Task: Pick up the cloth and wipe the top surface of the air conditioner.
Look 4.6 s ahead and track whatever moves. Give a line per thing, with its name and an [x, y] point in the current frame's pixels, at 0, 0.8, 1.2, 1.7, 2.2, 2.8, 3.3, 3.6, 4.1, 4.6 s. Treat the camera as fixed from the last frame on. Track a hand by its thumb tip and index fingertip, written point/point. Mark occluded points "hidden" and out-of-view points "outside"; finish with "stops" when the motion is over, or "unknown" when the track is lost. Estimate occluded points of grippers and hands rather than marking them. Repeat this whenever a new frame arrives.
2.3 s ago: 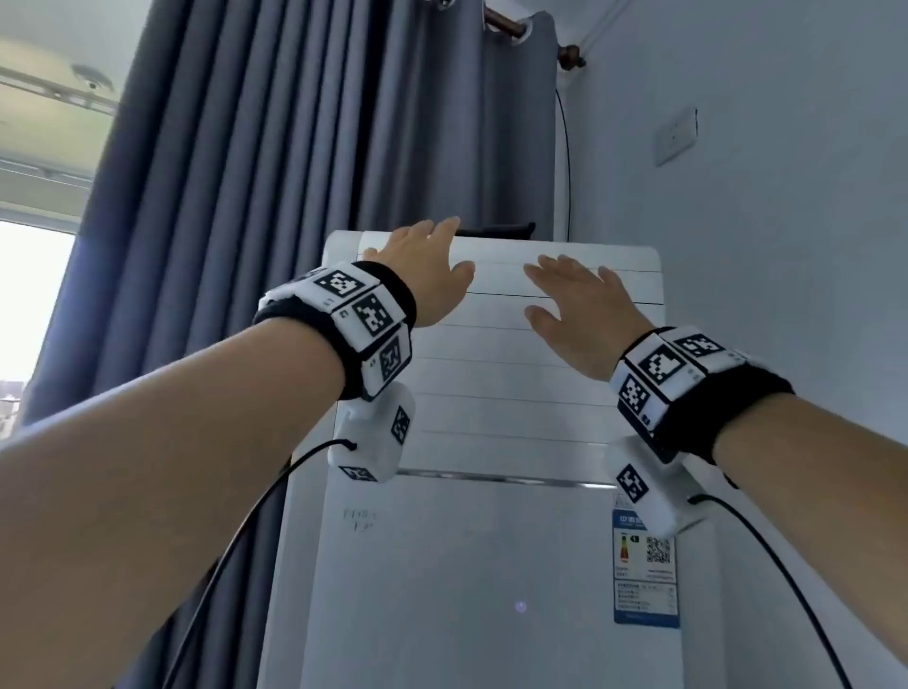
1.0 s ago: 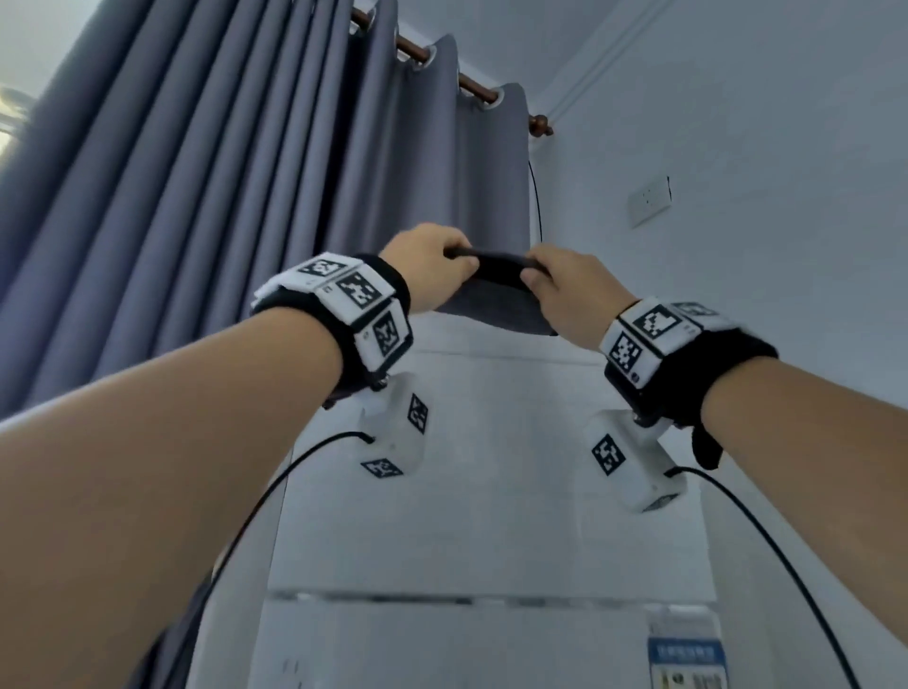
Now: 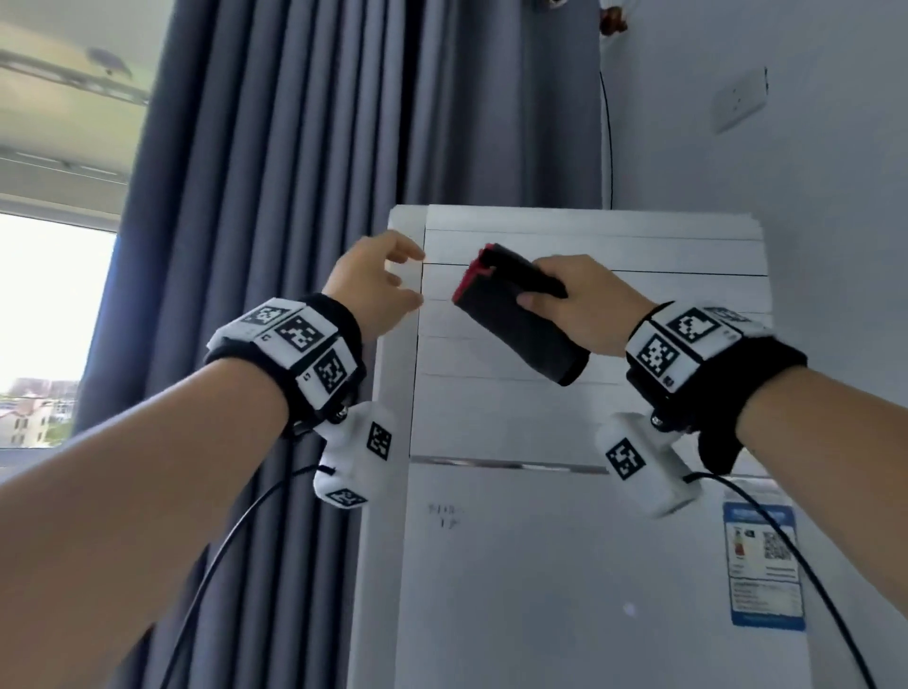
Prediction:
dark gray cloth with pink trim: [516, 315] [421, 252] [417, 236] [473, 229] [626, 236] [706, 244] [733, 246] [675, 246] [623, 240] [529, 236]
left hand: [422, 294]/[425, 256] [408, 261]/[396, 207] [412, 266]/[408, 206] [434, 252]/[410, 203] [528, 283]/[530, 209] [561, 292]/[546, 222] [562, 291]/[545, 224] [562, 290]/[544, 225] [563, 292]/[545, 225] [472, 279]/[480, 221]
right hand: [515, 295]/[522, 302] [431, 250]/[421, 241] [416, 252]/[407, 203] [467, 247]/[460, 194] [614, 254]/[617, 200] [693, 257]/[699, 204] [717, 265]/[729, 210] [670, 267]/[675, 212] [616, 261]/[631, 204] [527, 257]/[528, 202]

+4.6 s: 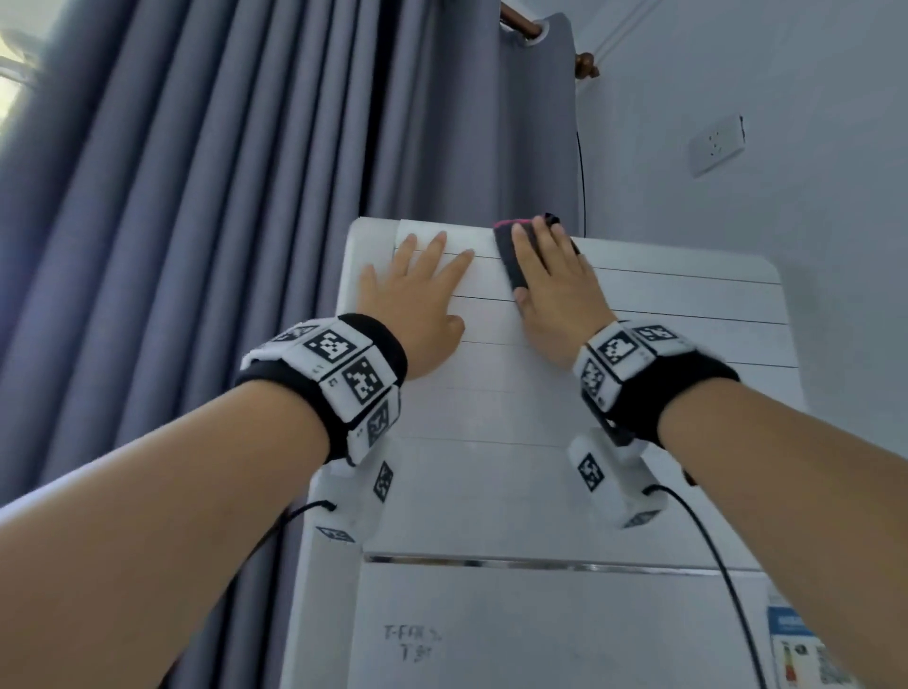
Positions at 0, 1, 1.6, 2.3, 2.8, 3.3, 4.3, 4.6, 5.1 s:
dark gray cloth with pink trim: [522, 259] [438, 250] [379, 322] [369, 330] [462, 320] [571, 331] [631, 341] [742, 358] [751, 352]
left hand: [453, 307]/[465, 236] [374, 314]/[359, 270] [353, 340]/[356, 288] [351, 345]/[365, 297] [435, 368]/[431, 286] [439, 366]/[427, 285] [610, 382]/[591, 302] [630, 388]/[603, 310] [634, 384]/[602, 308]
right hand: [519, 283]/[522, 219] [432, 279]/[431, 212] [388, 366]/[360, 299] [375, 368]/[354, 298] [458, 359]/[462, 287] [563, 367]/[571, 295] [618, 379]/[626, 307] [728, 388]/[746, 322] [739, 383]/[756, 316]

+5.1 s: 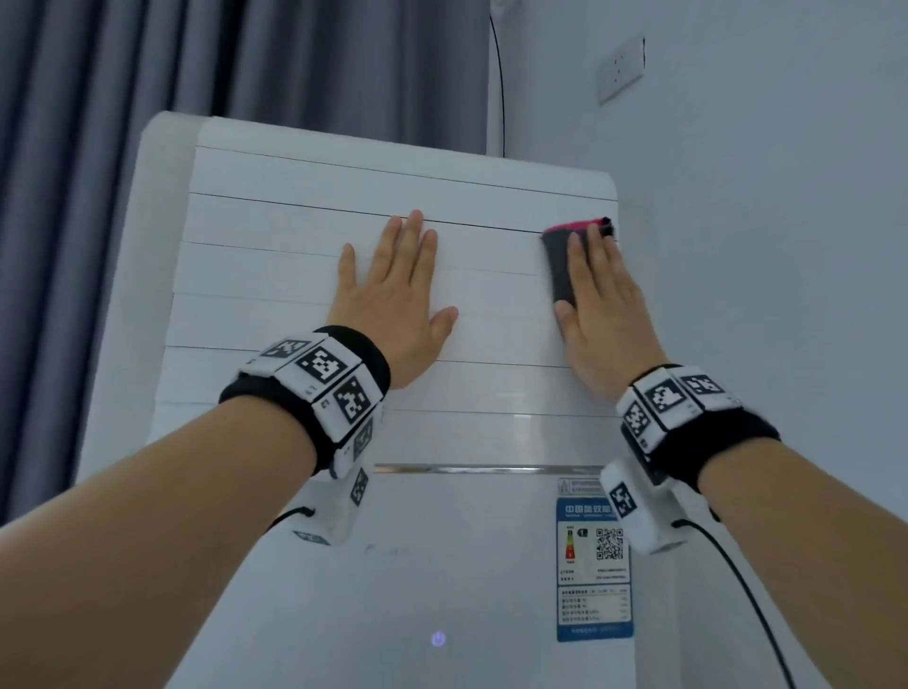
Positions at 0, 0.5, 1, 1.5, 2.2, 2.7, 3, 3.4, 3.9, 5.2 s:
dark gray cloth with pink trim: [573, 267] [513, 268] [471, 250] [427, 244] [370, 243] [282, 223] [334, 234] [210, 229] [150, 223] [131, 319]
left hand: [450, 297]/[422, 219] [449, 299]/[422, 220] [451, 303]/[426, 219] [305, 291]/[310, 206] [302, 299]/[306, 213] [192, 291]/[187, 193] [187, 292]/[177, 199] [177, 286]/[158, 196] [105, 232]/[132, 196] [116, 332]/[140, 270]
right hand: [562, 298]/[579, 231] [513, 304]/[520, 232] [463, 294]/[468, 213] [419, 280]/[431, 203] [362, 284]/[368, 204] [278, 263]/[281, 180] [331, 273]/[335, 196] [215, 273]/[203, 188] [148, 273]/[137, 183] [121, 374]/[120, 288]

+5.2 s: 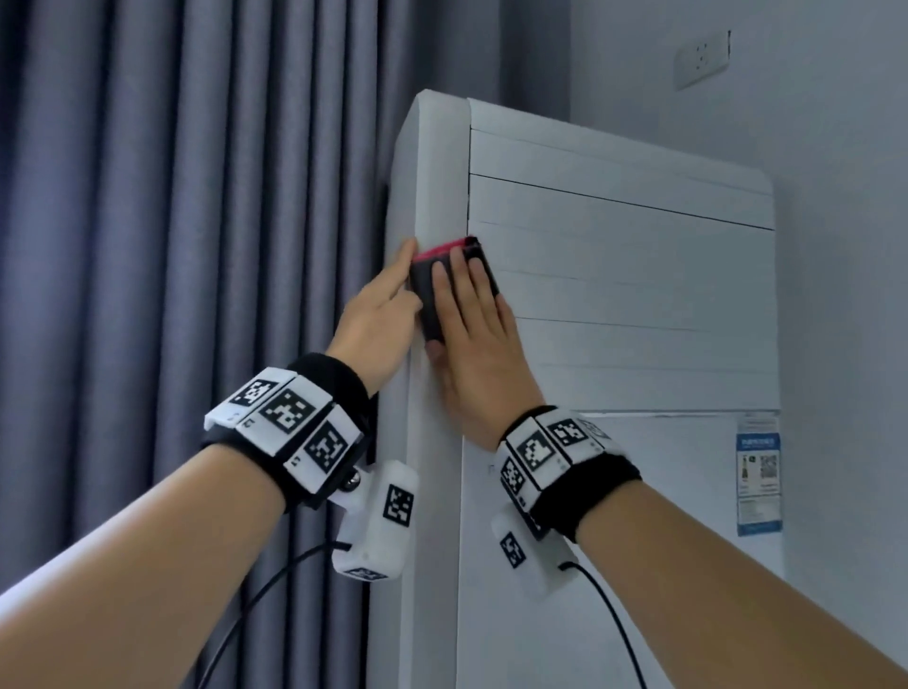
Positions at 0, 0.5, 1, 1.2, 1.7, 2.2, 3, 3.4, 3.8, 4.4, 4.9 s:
dark gray cloth with pink trim: [450, 288] [509, 297] [600, 298] [576, 289] [706, 301] [749, 315] [718, 338] [744, 350] [719, 351] [697, 350] [641, 333]
left hand: [411, 299]/[413, 242] [421, 316]/[412, 238] [496, 299]/[496, 220] [548, 314]/[551, 229] [570, 327]/[563, 240] [646, 343]/[645, 262] [646, 342]/[647, 260] [619, 399]/[628, 319] [620, 395]/[629, 319] [513, 397]/[507, 312] [489, 367]/[496, 310]
right hand: [436, 336]/[443, 261] [500, 338]/[513, 268] [585, 331]/[605, 268] [560, 327]/[575, 261] [685, 327]/[711, 273] [733, 341]/[755, 289] [708, 367]/[721, 313] [725, 380]/[745, 327] [704, 384]/[718, 329] [677, 381]/[697, 326] [622, 367]/[640, 308]

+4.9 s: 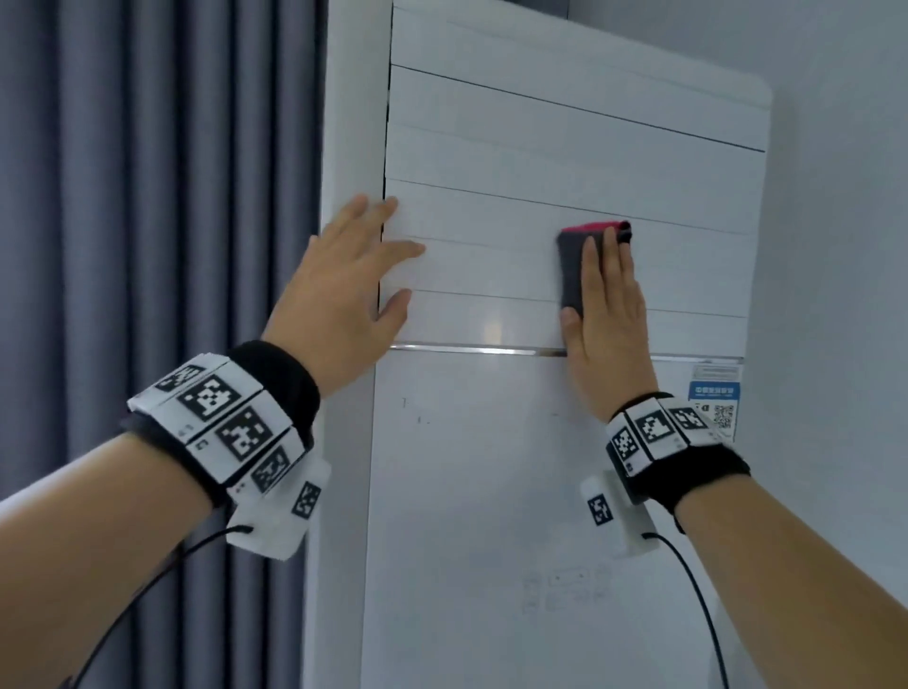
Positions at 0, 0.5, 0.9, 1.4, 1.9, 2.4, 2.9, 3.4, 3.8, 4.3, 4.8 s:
dark gray cloth with pink trim: [589, 267] [417, 260] [410, 251] [457, 262] [444, 256] [486, 267] [502, 258] [604, 272] [711, 286] [662, 273] [642, 274]
left hand: [405, 295]/[415, 232] [329, 277]/[335, 219] [329, 271]/[326, 222] [328, 274]/[325, 225] [331, 274]/[337, 220] [418, 312]/[410, 227] [423, 318]/[409, 225] [556, 308]/[554, 217] [593, 321]/[596, 242] stops
right hand: [567, 305]/[590, 239] [407, 312]/[410, 235] [400, 298]/[402, 221] [440, 304]/[455, 229] [439, 305]/[444, 229] [477, 311]/[486, 242] [493, 305]/[496, 235] [590, 309]/[606, 245] [688, 318]/[711, 258] [647, 310]/[662, 248] [632, 313]/[640, 250]

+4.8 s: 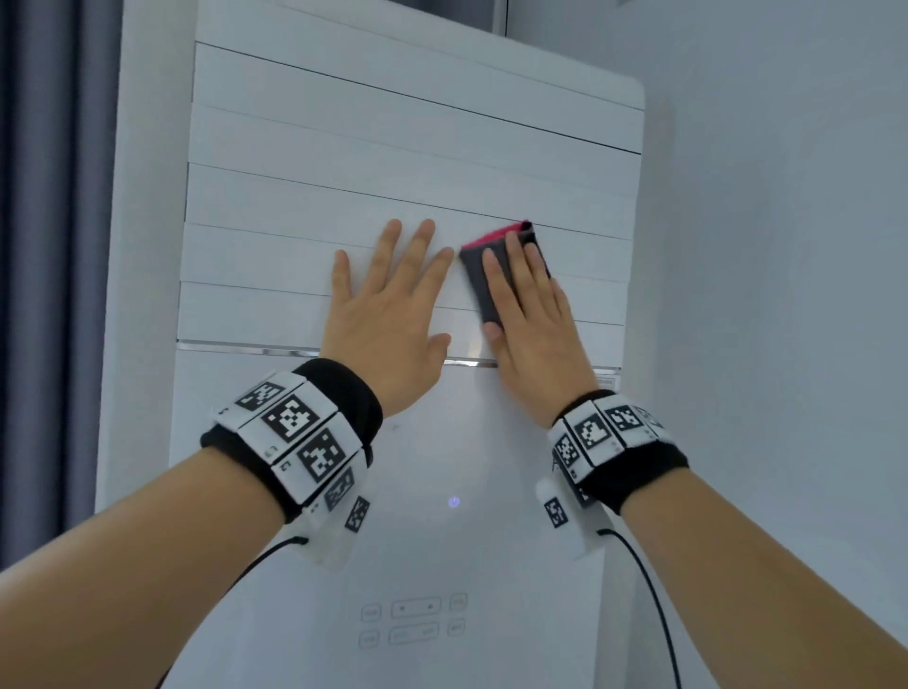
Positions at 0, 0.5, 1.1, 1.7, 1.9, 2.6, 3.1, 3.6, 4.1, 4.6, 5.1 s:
dark gray cloth with pink trim: [499, 276] [572, 208] [528, 212] [485, 196] [461, 194] [445, 198] [290, 162] [149, 130] [216, 117] [317, 94] [306, 63]
left hand: [445, 325]/[443, 236] [465, 275]/[469, 188] [463, 271]/[461, 179] [331, 232]/[338, 138] [332, 234]/[340, 141] [277, 236]/[302, 141] [225, 234]/[111, 50] [46, 63]/[170, 106] [14, 71]/[151, 106] [119, 146]/[142, 68] [196, 129]/[184, 16]
right hand: [492, 318]/[495, 250] [547, 243]/[571, 175] [512, 251]/[526, 178] [468, 236]/[480, 160] [454, 241]/[461, 162] [430, 240]/[443, 163] [291, 213]/[284, 125] [147, 195]/[122, 86] [212, 172]/[207, 69] [301, 140]/[319, 50] [298, 111]/[304, 12]

